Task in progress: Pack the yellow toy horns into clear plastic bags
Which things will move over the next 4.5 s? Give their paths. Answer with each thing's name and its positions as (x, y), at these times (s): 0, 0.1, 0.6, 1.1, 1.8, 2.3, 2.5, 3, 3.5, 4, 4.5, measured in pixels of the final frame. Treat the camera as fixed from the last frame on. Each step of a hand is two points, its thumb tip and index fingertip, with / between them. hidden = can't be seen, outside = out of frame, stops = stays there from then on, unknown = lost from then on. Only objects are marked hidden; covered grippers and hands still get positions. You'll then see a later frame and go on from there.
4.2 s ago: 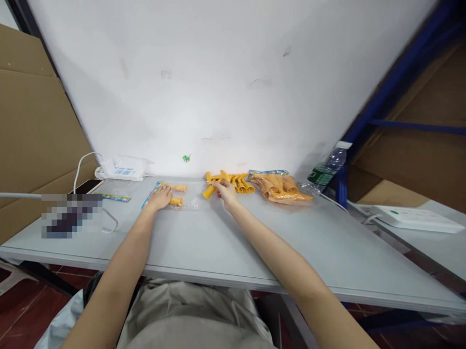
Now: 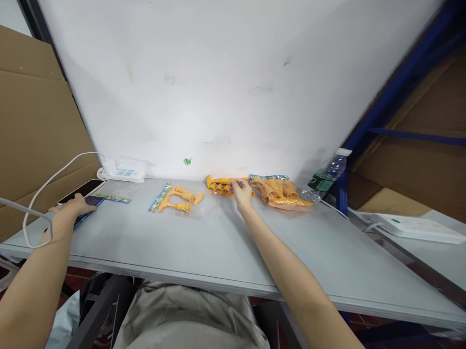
yellow toy horn: (213, 184) (213, 184) (213, 184) (215, 184) (213, 196) (209, 198) (205, 203) (200, 202) (192, 203) (191, 202) hidden
left hand: (95, 205)/(78, 198) (96, 204)/(79, 198) (132, 191)/(130, 183) (187, 196)/(191, 191) (182, 192)/(184, 185) (176, 189)/(177, 185) (179, 190)/(179, 186) (178, 187)/(179, 186) (174, 187)/(174, 184) (173, 192)/(173, 185) (168, 191)/(170, 184)
right hand: (232, 181)/(231, 182) (234, 181)/(233, 180) (224, 182)/(221, 179) (222, 182)/(219, 181) (217, 190)/(218, 190) (212, 192)/(214, 192) (206, 196)/(209, 197) (200, 199)/(206, 200) (192, 199)/(200, 202) (201, 199)/(204, 206) (214, 191)/(208, 188)

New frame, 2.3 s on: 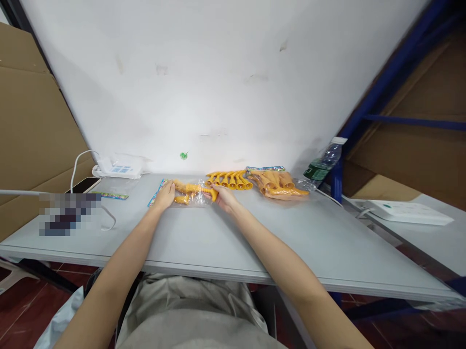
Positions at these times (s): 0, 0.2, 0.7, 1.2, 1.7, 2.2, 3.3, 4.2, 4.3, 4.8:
yellow toy horn: (207, 191) (203, 197) (198, 196) (189, 197) (188, 196) hidden hidden hidden hidden hidden
yellow toy horn: (218, 179) (218, 179) (218, 179) (218, 179) (218, 179) (213, 180) (210, 178) (210, 191) (201, 190) (200, 192)
right hand: (209, 185)/(211, 185) (204, 190)/(206, 190) (198, 193)/(203, 194) (190, 193)/(198, 196) (198, 193)/(201, 199) (212, 185)/(206, 181) (213, 180)/(206, 177) (211, 197)/(211, 195) (205, 196)/(205, 194) (199, 194)/(199, 195)

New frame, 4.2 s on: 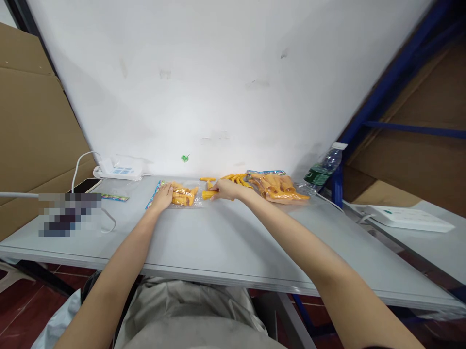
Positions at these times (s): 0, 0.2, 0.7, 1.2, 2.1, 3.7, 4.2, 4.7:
yellow toy horn: (210, 194) (202, 193) (201, 195) (194, 195) (196, 196) (192, 193) hidden hidden
right hand: (212, 200)/(212, 198) (206, 199)/(206, 197) (200, 196)/(200, 197) (190, 197)/(192, 197) (208, 198)/(204, 195) (200, 190)/(204, 187) (198, 197)/(198, 191) (198, 200)/(197, 193)

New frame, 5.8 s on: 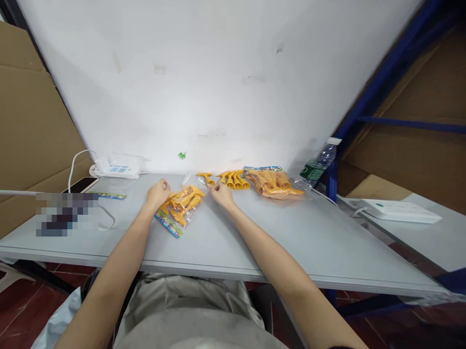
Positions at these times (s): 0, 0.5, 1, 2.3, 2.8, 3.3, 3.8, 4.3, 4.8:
clear plastic bag with colorful header: (180, 206) (182, 212) (190, 207) (191, 212) (192, 214) (214, 190) (231, 170) (273, 177) (273, 177)
left hand: (167, 186)/(168, 186) (178, 187)/(176, 191) (180, 183)/(179, 186) (181, 189)/(179, 189) (185, 188)/(183, 185) (181, 180)/(180, 174) (164, 181)/(163, 178) stops
right hand: (209, 186)/(213, 191) (204, 190)/(206, 190) (210, 186)/(211, 187) (205, 189)/(212, 194) (192, 191)/(198, 193) unknown

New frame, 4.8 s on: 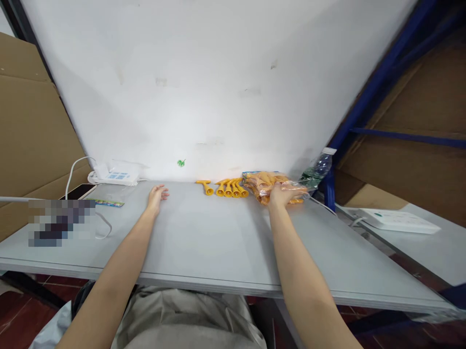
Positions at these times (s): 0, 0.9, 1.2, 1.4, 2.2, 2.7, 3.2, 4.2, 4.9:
clear plastic bag with colorful header: (111, 197) (115, 195) (154, 179) (172, 180) (168, 188) (167, 188) (163, 190) (158, 192) (156, 195)
yellow toy horn: (206, 187) (206, 187) (206, 187) (206, 187) (208, 194) (202, 192) (203, 200) (197, 200) (198, 199)
left hand: (164, 189)/(164, 186) (151, 197)/(144, 192) (166, 198)/(161, 196) (173, 201)/(169, 201) (170, 199)/(164, 196) (167, 200)/(163, 193) (172, 197)/(175, 192) (182, 197)/(180, 199) (180, 198)/(180, 200)
right hand: (276, 182)/(299, 182) (256, 178)/(257, 166) (218, 193)/(212, 184) (206, 198)/(204, 188) (213, 200)/(214, 195) (211, 197)/(209, 189) (213, 204)/(210, 195) (206, 204)/(205, 196) (208, 203)/(207, 195)

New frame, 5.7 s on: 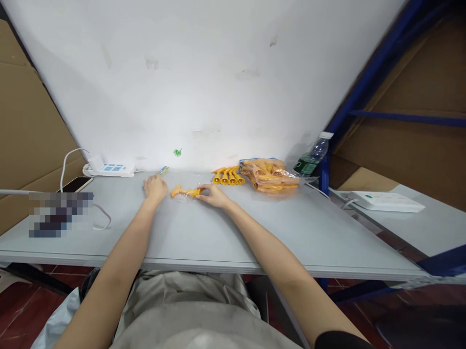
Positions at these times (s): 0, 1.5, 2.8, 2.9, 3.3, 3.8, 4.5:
clear plastic bag with colorful header: (173, 187) (179, 185) (171, 189) (170, 189) (168, 188) (171, 190) (180, 195)
yellow toy horn: (186, 192) (174, 186) (167, 192) (167, 192) (167, 192) (167, 192) (180, 197)
yellow toy horn: (217, 176) (217, 176) (213, 177) (212, 176) (210, 174) (196, 185) (190, 189)
left hand: (163, 181)/(161, 176) (152, 180)/(157, 177) (162, 185)/(162, 182) (161, 184)/(161, 183) (159, 184)/(160, 185) (162, 185)/(164, 183) (178, 187)/(180, 183)
right hand: (196, 196)/(195, 190) (182, 191)/(181, 185) (214, 183)/(215, 179) (215, 185)/(215, 179) (217, 180)/(218, 177) (205, 187)/(204, 183) (193, 195)/(192, 189)

